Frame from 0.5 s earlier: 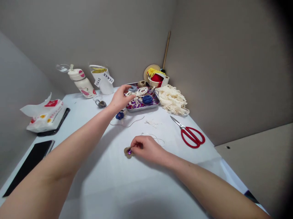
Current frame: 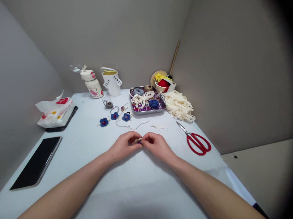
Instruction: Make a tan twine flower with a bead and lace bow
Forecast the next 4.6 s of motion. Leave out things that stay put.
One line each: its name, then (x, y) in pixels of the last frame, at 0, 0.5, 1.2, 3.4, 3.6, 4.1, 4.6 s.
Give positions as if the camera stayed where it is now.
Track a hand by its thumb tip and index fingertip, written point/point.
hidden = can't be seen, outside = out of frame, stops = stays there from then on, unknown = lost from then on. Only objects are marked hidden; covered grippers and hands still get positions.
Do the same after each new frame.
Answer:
long cream lace ribbon: (142, 98) (138, 101) (163, 125) (154, 114) (159, 126) (166, 122) (153, 104)
left hand: (141, 147)/(142, 141) (140, 147)/(141, 143) (135, 140)/(137, 134) unknown
right hand: (143, 143)/(142, 144) (138, 105)/(138, 103) (173, 97)/(175, 96) (199, 103)/(197, 104) (195, 105)/(193, 106) (188, 94)/(189, 96) (198, 88)/(197, 89)

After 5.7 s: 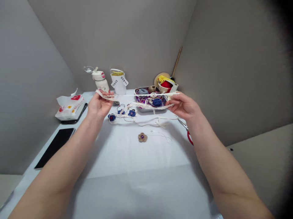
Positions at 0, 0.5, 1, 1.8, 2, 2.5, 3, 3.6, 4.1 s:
long cream lace ribbon: (144, 105) (139, 85) (144, 115) (155, 79) (156, 79) (148, 124) (145, 119) (153, 116) (151, 101)
left hand: (101, 91)/(100, 93) (34, 82)/(62, 85) (58, 64)/(68, 74) (119, 95)/(121, 92) (96, 92)/(97, 91) (147, 120)/(145, 122) (141, 124)/(141, 120) (141, 119)/(141, 123) (125, 106)/(125, 108)

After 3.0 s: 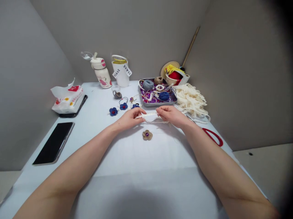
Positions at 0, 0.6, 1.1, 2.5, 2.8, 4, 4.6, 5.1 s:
long cream lace ribbon: (151, 114) (160, 112) (159, 95) (150, 114) (148, 115) (144, 118) (145, 116) (146, 116)
left hand: (146, 120)/(146, 116) (146, 115)/(146, 120) (128, 100)/(128, 102) (149, 119)/(148, 120) (149, 117)/(147, 121) (146, 113)/(147, 114) (147, 115)/(148, 115) (149, 117)/(148, 118)
right hand: (156, 109)/(160, 116) (173, 110)/(173, 107) (197, 92)/(199, 87) (154, 112)/(156, 114) (151, 112)/(151, 115) (147, 118)/(143, 116) (147, 113)/(147, 113) (147, 113)/(147, 114)

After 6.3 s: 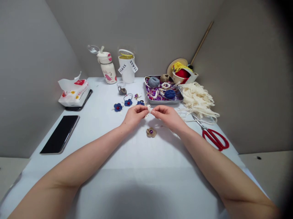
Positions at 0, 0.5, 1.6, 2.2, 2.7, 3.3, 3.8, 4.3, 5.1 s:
long cream lace ribbon: (149, 109) (152, 110) (154, 113) (155, 115) (150, 109) (148, 109) (148, 109) (149, 109) (145, 109)
left hand: (150, 112)/(149, 111) (153, 115)/(152, 113) (157, 117)/(154, 118) (156, 117)/(155, 118) (153, 110)/(151, 115) (150, 107)/(149, 110) (151, 107)/(149, 110) (152, 110)/(151, 112) (147, 105)/(145, 108)

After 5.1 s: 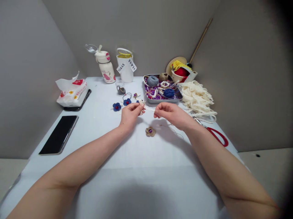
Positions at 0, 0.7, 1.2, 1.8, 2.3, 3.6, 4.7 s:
long cream lace ribbon: (144, 108) (148, 109) (150, 111) stops
left hand: (146, 104)/(144, 107) (149, 110)/(149, 112) (151, 113)/(152, 117) (152, 114)/(153, 116) (149, 114)/(150, 115) (153, 111)/(154, 117) (153, 110)/(152, 115)
right hand: (154, 111)/(156, 114) (152, 112)/(153, 115) (152, 112)/(151, 115) (154, 114)/(151, 116) (153, 112)/(153, 115) (151, 111)/(156, 109) (151, 111)/(155, 110)

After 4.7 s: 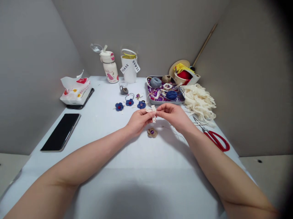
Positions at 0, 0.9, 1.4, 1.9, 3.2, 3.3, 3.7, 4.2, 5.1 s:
red-handled scissors: (211, 136) (211, 136) (211, 136) (211, 136) (230, 167) (232, 177) (188, 176) (172, 143) (176, 143)
left hand: (157, 112)/(155, 116) (154, 110)/(153, 114) (152, 108)/(150, 111) (152, 111)/(150, 114) (152, 111)/(149, 113) (152, 111)/(150, 113) stops
right hand: (155, 112)/(157, 112) (156, 113)/(158, 115) (158, 114)/(160, 115) (159, 114)/(163, 115) (227, 168)/(236, 175) (225, 175)/(227, 177) (186, 160)/(169, 166) (168, 131)/(159, 142) (168, 133)/(166, 146)

